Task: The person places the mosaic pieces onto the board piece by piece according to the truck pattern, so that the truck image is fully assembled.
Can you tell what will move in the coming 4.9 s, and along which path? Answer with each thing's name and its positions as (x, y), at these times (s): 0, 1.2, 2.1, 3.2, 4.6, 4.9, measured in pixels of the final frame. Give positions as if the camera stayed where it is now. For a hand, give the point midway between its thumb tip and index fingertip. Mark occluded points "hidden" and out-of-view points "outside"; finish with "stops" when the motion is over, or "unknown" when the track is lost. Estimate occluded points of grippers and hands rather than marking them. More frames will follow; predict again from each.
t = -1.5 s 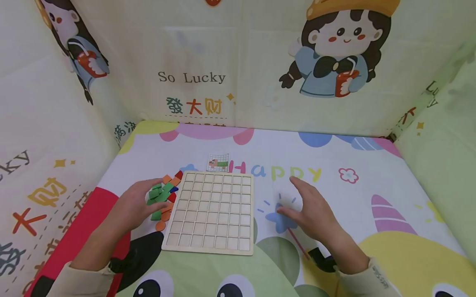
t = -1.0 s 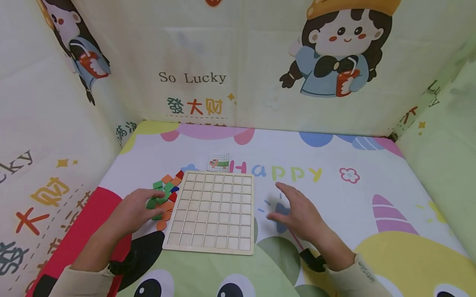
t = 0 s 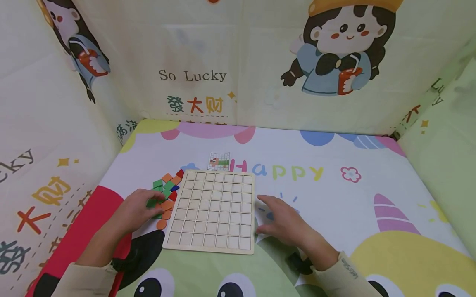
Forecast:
orange square tile: (168, 205) (168, 204) (169, 204) (179, 212) stops
left hand: (161, 210) (165, 210) (165, 209) (177, 214) (178, 214) (170, 210)
right hand: (257, 215) (251, 224) stops

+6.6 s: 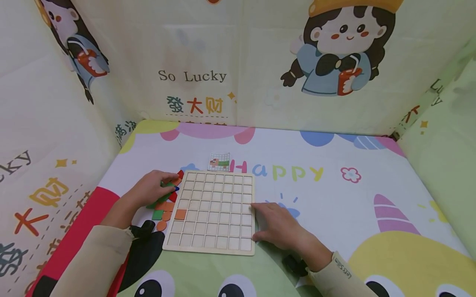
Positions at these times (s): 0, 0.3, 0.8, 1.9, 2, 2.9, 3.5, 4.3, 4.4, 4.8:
orange square tile: (177, 181) (177, 181) (176, 180) (176, 179) (176, 179) (176, 178) (178, 184) (182, 201) (182, 204) (186, 210)
left hand: (175, 184) (175, 182) (175, 180) (174, 179) (174, 179) (173, 178) (175, 185) (179, 204) (180, 205) (184, 212)

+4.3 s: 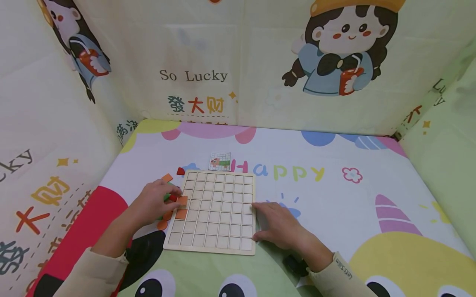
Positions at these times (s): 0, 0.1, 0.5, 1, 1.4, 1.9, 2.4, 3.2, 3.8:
orange square tile: (182, 200) (183, 203) (186, 209) (191, 213) stops
left hand: (179, 203) (181, 205) (185, 212) (188, 215) (190, 217) (192, 218) (192, 217) (168, 184) (163, 178)

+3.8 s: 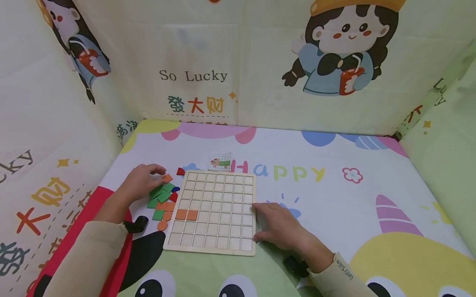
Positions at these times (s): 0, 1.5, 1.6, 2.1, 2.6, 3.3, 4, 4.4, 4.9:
orange square tile: (167, 178) (168, 176) (169, 176) (175, 175) (185, 186) (194, 200) (201, 214) stops
left hand: (163, 178) (166, 177) (166, 176) (171, 177) (181, 189) (191, 203) (201, 216) stops

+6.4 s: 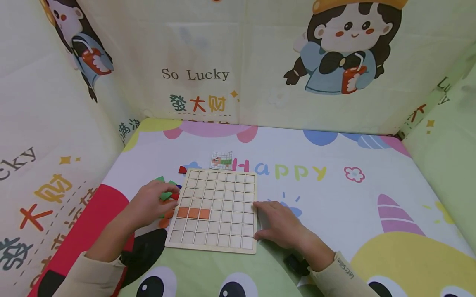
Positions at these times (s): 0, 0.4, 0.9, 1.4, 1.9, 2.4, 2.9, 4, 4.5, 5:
orange square tile: (172, 205) (172, 205) (172, 205) (172, 204) (172, 203) (172, 199) (185, 199) (202, 203) (204, 203) (206, 203)
left hand: (176, 201) (170, 204) (169, 207) (169, 206) (170, 206) (171, 202) (184, 202) (200, 204) (203, 205) (204, 204)

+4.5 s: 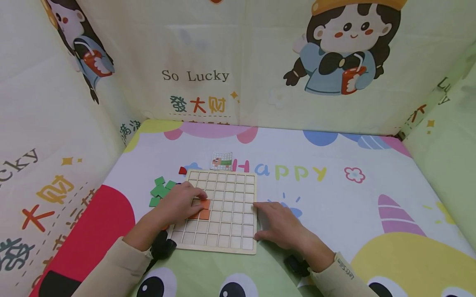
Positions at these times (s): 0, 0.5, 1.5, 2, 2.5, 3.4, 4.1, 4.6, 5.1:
orange square tile: hidden hidden hidden hidden (164, 204) (164, 204) (164, 203) (167, 202) (180, 198)
left hand: (203, 205) (205, 205) (194, 202) (177, 201) (165, 207) (161, 207) (161, 208) (166, 206) (178, 201)

